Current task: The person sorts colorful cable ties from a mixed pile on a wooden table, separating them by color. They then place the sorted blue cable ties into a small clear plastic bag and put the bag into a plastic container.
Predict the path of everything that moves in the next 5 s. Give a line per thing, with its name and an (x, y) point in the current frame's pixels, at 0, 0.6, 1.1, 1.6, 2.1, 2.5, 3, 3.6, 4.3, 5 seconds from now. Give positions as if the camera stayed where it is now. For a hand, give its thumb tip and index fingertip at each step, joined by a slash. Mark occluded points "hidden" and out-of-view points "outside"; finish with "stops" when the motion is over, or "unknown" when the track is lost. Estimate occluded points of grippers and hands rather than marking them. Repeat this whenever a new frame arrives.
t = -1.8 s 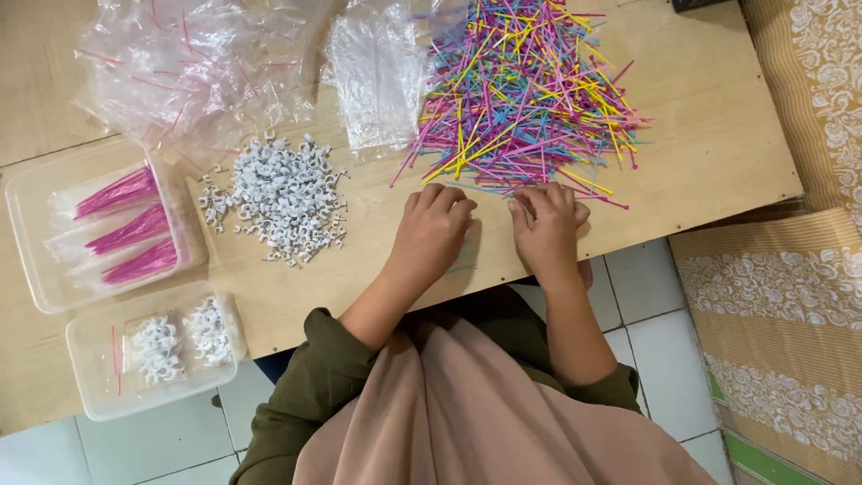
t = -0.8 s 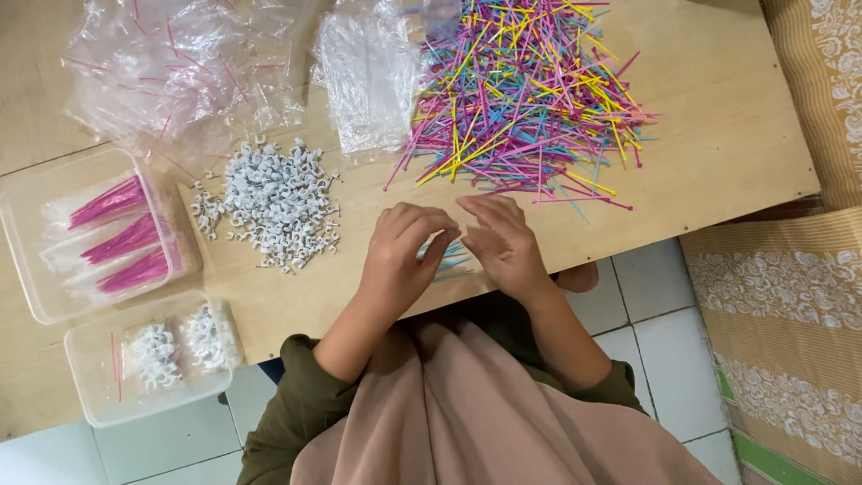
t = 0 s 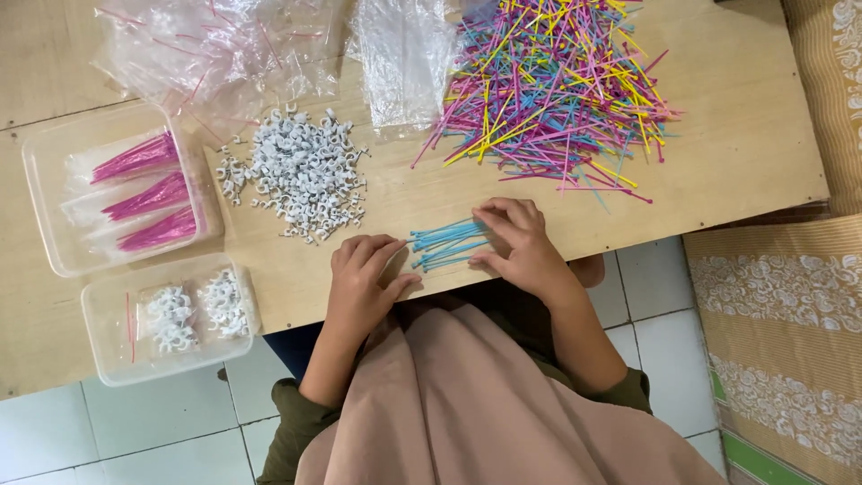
small clear plastic bag: hidden hidden hidden (414, 58) (419, 101) (443, 192) (394, 211) (388, 220) (408, 217) (401, 219)
left hand: (421, 275)/(406, 242) (437, 283)/(424, 231) (420, 202)/(410, 174) (427, 164)/(410, 120) (421, 153)/(379, 100) (412, 224)/(415, 198) (389, 241)/(373, 251) (401, 262)/(396, 259) (398, 263)/(396, 255) (376, 261)/(373, 259)
right hand: (467, 261)/(470, 212) (459, 242)/(463, 222) (452, 181)/(444, 168) (417, 129)/(410, 90) (441, 116)/(443, 109) (491, 152)/(508, 156) (400, 272)/(419, 232) (402, 270)/(395, 264) (410, 268)/(408, 269) (414, 259)/(412, 261)

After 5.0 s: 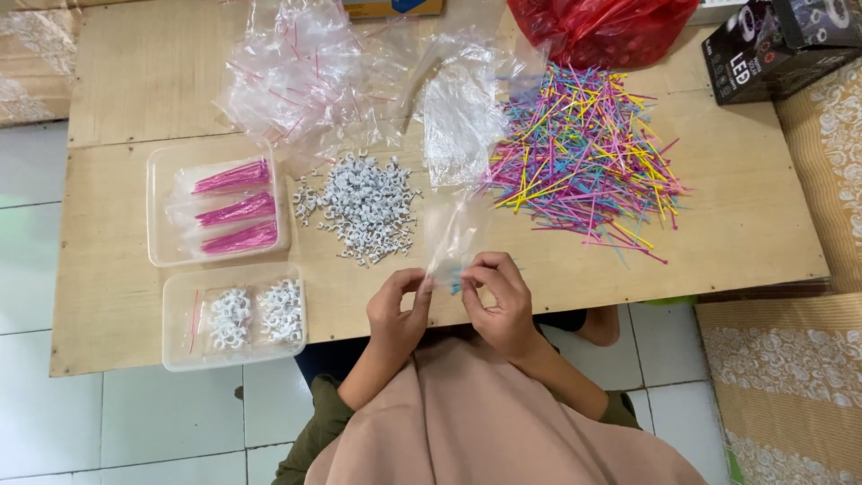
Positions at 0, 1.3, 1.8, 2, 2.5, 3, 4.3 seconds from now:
small clear plastic bag: (453, 242) (441, 280) (428, 280) (416, 259) (417, 239) (419, 240) (437, 282)
left hand: (427, 277)/(425, 275) (435, 325)/(433, 323) (415, 315)/(399, 308) (412, 298)/(401, 299) (400, 278)/(384, 288) (405, 270)/(396, 282) (410, 279)/(422, 265)
right hand: (461, 275)/(460, 276) (485, 287)/(490, 265) (470, 308)/(461, 282) (449, 296)/(453, 280) (459, 270)/(468, 268) (463, 263)/(457, 274) (491, 283)/(458, 263)

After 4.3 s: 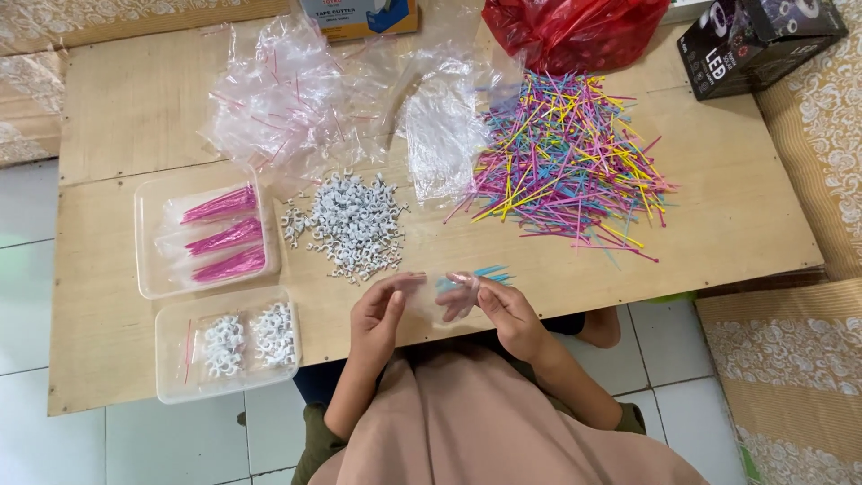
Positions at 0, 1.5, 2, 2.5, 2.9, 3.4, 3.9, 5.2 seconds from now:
small clear plastic bag: (431, 294) (429, 287) (436, 302) (410, 278) (399, 280) (395, 281) (403, 279) (405, 289)
left hand: (404, 292)/(415, 277) (388, 293)/(411, 286) (397, 297)/(418, 290) (363, 290)/(382, 287) (353, 295)/(366, 290) (350, 297)/(364, 292) (360, 295)/(374, 294) (365, 302)/(378, 299)
right hand: (484, 293)/(451, 274) (485, 314)/(470, 289) (472, 344)/(452, 307) (494, 288)/(490, 274) (487, 279)/(488, 280) (501, 271)/(499, 272) (515, 264)/(513, 268) (487, 290)/(490, 282)

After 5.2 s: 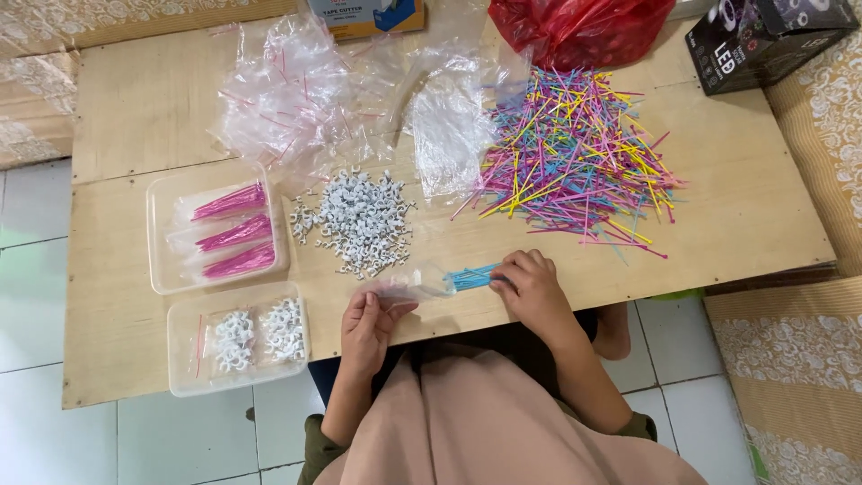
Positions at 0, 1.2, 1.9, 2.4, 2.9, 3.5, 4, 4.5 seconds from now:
small clear plastic bag: (408, 286) (400, 269) (427, 275) (427, 291) (432, 297) (420, 290) (428, 294) (432, 299)
left hand: (369, 299)/(382, 295) (365, 280)/(380, 272) (391, 280)/(409, 276) (396, 289)/(410, 286) (400, 295)/(416, 291) (398, 294)/(401, 296) (402, 298)/(408, 294) (405, 298)/(412, 296)
right hand: (490, 286)/(493, 278) (515, 266)/(516, 269) (467, 264)/(470, 266) (449, 307)/(454, 302) (456, 305)/(467, 311) (491, 288)/(487, 273) (456, 311)/(454, 311) (461, 326)/(460, 314)

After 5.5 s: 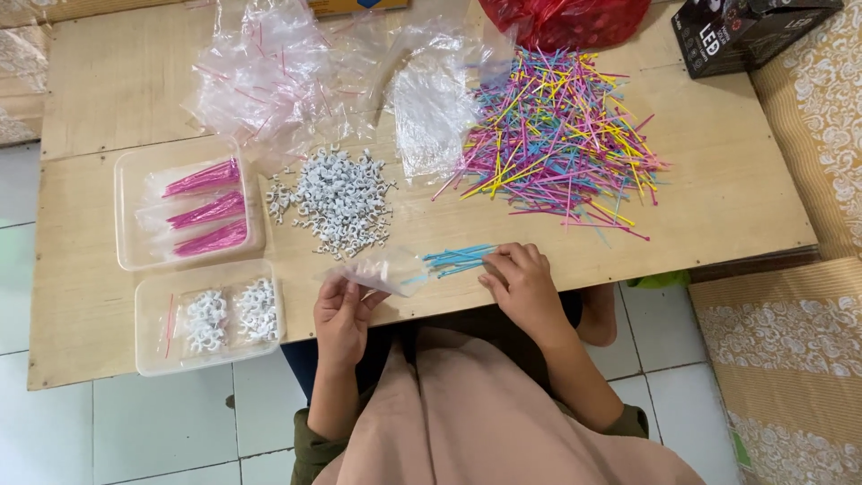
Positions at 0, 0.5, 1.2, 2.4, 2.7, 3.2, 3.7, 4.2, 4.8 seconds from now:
small clear plastic bag: (381, 272) (377, 268) (420, 259) (418, 259) (426, 259) (402, 266) (384, 260) (417, 267) (384, 266)
left hand: (352, 287)/(351, 275) (349, 284)/(348, 273) (388, 265)/(403, 256) (377, 267)/(388, 259) (386, 266)/(398, 258) (376, 273)/(373, 267) (354, 272)/(351, 264) (388, 270)/(392, 262) (351, 282)/(352, 274)
right hand: (481, 277)/(484, 262) (488, 261)/(488, 261) (451, 255)/(449, 265) (489, 256)/(482, 259) (476, 255)/(474, 258) (490, 264)/(487, 247) (497, 253)/(497, 255) (461, 261)/(461, 271) (486, 260)/(486, 258)

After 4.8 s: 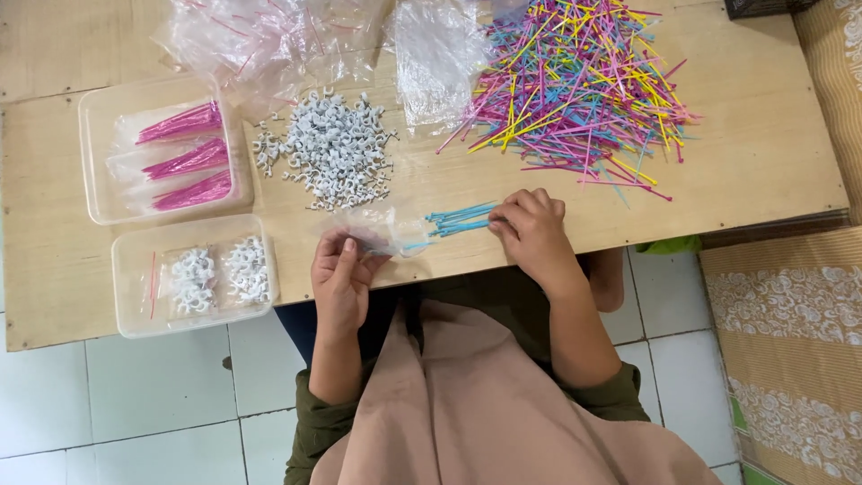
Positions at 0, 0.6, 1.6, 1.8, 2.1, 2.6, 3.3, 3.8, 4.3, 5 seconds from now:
small clear plastic bag: (382, 229) (387, 229) (381, 229) (384, 231) (384, 229) (419, 233) (387, 237) (390, 233) (423, 238) (379, 234)
left hand: (347, 246)/(348, 237) (355, 240)/(355, 231) (344, 244)/(346, 235) (351, 241)/(351, 232) (350, 241)/(350, 232) (384, 239)/(390, 230) (350, 247)/(351, 240) (356, 241)/(357, 234) (388, 242)/(394, 233) (342, 244)/(343, 238)
right hand: (490, 224)/(491, 221) (499, 212)/(502, 214) (482, 229)/(483, 220) (482, 223)/(485, 222) (497, 216)/(498, 217) (465, 226)/(471, 229) (492, 225)/(494, 223) (525, 206)/(527, 212) (477, 234)/(474, 229) (506, 219)/(505, 220)

